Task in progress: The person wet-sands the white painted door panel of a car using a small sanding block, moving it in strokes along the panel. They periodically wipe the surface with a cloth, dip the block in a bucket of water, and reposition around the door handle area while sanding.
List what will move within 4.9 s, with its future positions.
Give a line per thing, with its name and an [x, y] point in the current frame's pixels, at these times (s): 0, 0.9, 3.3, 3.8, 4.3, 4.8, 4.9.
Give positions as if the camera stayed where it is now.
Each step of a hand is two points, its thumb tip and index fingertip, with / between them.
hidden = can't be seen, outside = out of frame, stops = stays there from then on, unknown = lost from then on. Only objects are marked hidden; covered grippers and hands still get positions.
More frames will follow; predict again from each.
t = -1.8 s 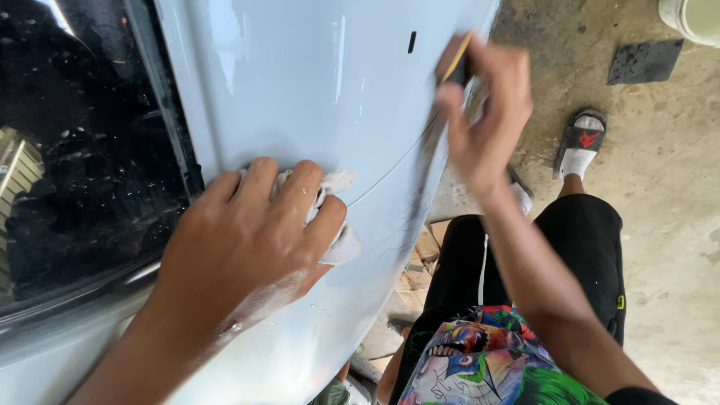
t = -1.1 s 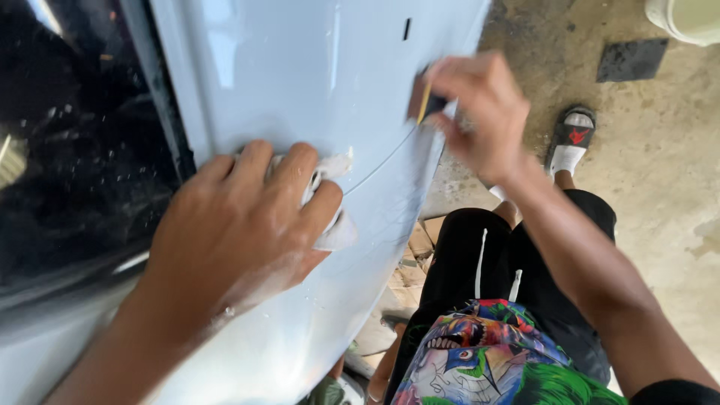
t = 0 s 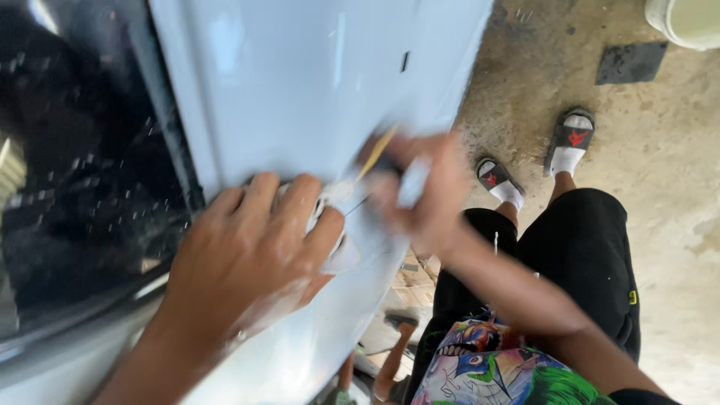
small black and brown sanding block with sandpaper: [379, 158] [427, 69] hidden [367, 46] [380, 58] [350, 85] [338, 114]
crumpled white cloth: [331, 222] [304, 199] [330, 133] [287, 102] [295, 78] [302, 59] [297, 71]
left hand: [315, 270]/[311, 222] [315, 215]/[295, 197] [333, 153]/[315, 116] [332, 132]/[341, 64] unknown
right hand: [399, 144]/[424, 115] [393, 114]/[418, 78] unknown

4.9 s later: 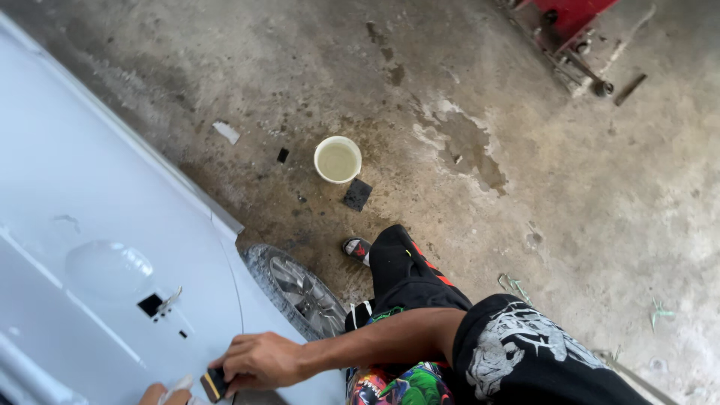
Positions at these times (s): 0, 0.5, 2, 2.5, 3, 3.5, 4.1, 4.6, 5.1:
small black and brown sanding block with sandpaper: [215, 384] [219, 341] [207, 333] [208, 352] [208, 332] [213, 329] [226, 326] [242, 330] [251, 359]
crumpled white cloth: [178, 393] [195, 387] [190, 363] [185, 375] [183, 364] [194, 366] [192, 364] [206, 362] [211, 365]
left hand: outside/[194, 371] outside/[186, 394] [214, 366]/[193, 334] [220, 383]/[195, 338] [217, 357]/[177, 336] [219, 355]/[201, 334] [210, 350]/[203, 333] [224, 354]/[216, 334] [247, 376]/[204, 357]
right hand: [226, 378]/[228, 362] [226, 353]/[220, 323] [226, 330]/[210, 310] [225, 345]/[203, 332] [223, 346]/[196, 318] [233, 339]/[211, 316] [243, 323]/[226, 303] [258, 326]/[229, 315] [260, 357]/[232, 343]

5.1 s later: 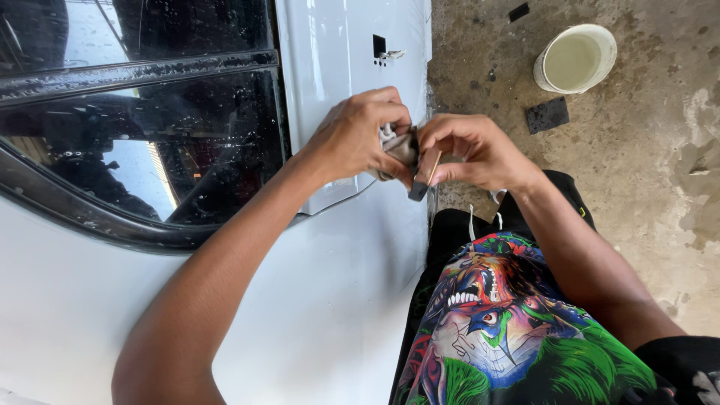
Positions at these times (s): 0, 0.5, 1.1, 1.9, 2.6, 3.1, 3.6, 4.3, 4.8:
small black and brown sanding block with sandpaper: [425, 173] [422, 161] [415, 124] [430, 111] [425, 109] [405, 108] [407, 112] [385, 106] [390, 107]
crumpled white cloth: [394, 149] [396, 140] [385, 127] [378, 112] [385, 127] [383, 146] [385, 150] [371, 150] [371, 148]
left hand: [412, 183]/[392, 137] [410, 183]/[395, 133] [409, 149]/[415, 107] [402, 124]/[390, 84] [409, 142]/[388, 111] [404, 120]/[394, 114] [407, 134]/[391, 123] [389, 116]/[372, 121] [400, 126]/[383, 123]
right hand: [433, 179]/[426, 147] [429, 171]/[421, 118] [429, 139]/[425, 121] [457, 108]/[447, 103] [438, 117]/[443, 108] [415, 133]/[431, 95] [424, 130]/[426, 93] [413, 125]/[405, 99] [401, 140]/[401, 121]

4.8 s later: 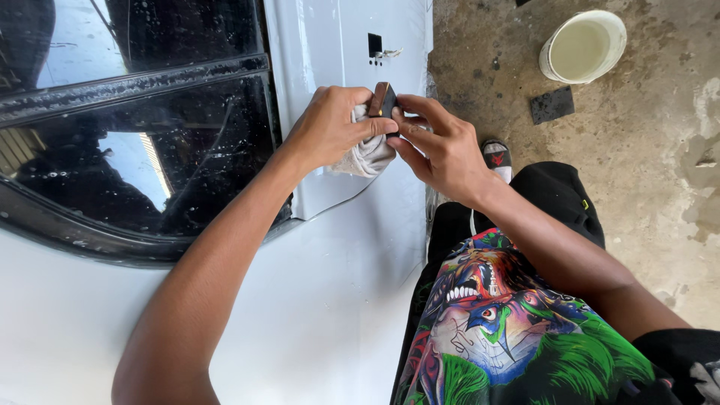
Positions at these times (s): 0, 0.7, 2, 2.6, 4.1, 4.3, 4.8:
small black and brown sanding block with sandpaper: [384, 106] [384, 112] [387, 102] [393, 107] [391, 104] [396, 103] [414, 103]
crumpled white cloth: [366, 149] [367, 153] [375, 148] [378, 149] [379, 147] [376, 153] [347, 94]
left hand: [394, 126]/[377, 122] [398, 124]/[369, 126] [397, 106]/[374, 119] [398, 120]/[375, 124] [400, 115]/[382, 114] [400, 118]/[379, 119] [356, 135]/[345, 78]
right hand: [395, 140]/[395, 121] [395, 129]/[397, 126] [401, 125]/[400, 114] [404, 124]/[403, 118] [408, 123]/[405, 117] [406, 128]/[407, 119] [415, 115]/[421, 101]

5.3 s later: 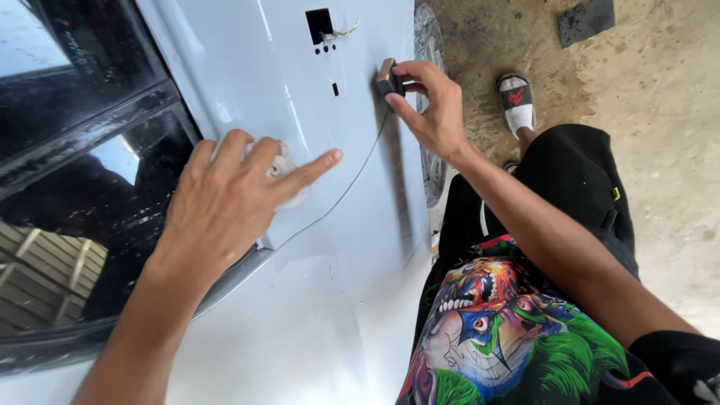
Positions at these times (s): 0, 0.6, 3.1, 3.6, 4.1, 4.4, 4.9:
small black and brown sanding block with sandpaper: [389, 81] [377, 81] [347, 137] hidden hidden hidden [367, 24]
crumpled white cloth: [279, 172] [255, 189] [305, 184] [307, 176] [304, 137] [303, 146] [299, 151]
left hand: [272, 184]/[281, 171] [274, 180]/[272, 186] [287, 193]/[287, 177] [296, 188]/[285, 160] [303, 156]/[282, 120] [305, 163]/[284, 135] [303, 170]/[284, 139]
right hand: [390, 91]/[396, 67] [377, 88]/[384, 69] [375, 145]/[362, 129] unknown

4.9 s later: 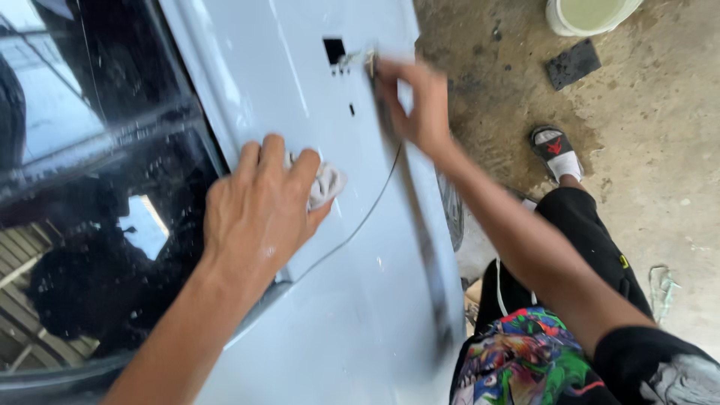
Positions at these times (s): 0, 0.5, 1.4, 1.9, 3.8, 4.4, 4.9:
small black and brown sanding block with sandpaper: [376, 70] [372, 163] [392, 85] [392, 73] [406, 40] [409, 130] [402, 60]
crumpled white cloth: [319, 182] [317, 185] [305, 188] [283, 151] [326, 166] [332, 168] [337, 169]
left hand: [323, 202]/[304, 170] [321, 201]/[304, 169] [314, 202]/[292, 178] [295, 157]/[269, 149] [331, 194]/[306, 150] [331, 199]/[311, 151] [334, 202]/[311, 151]
right hand: [383, 95]/[381, 76] [385, 153]/[379, 134] [393, 117]/[390, 98] [393, 104]/[394, 87] [409, 59]/[416, 52] [415, 107]/[416, 92] [404, 89]/[401, 55]

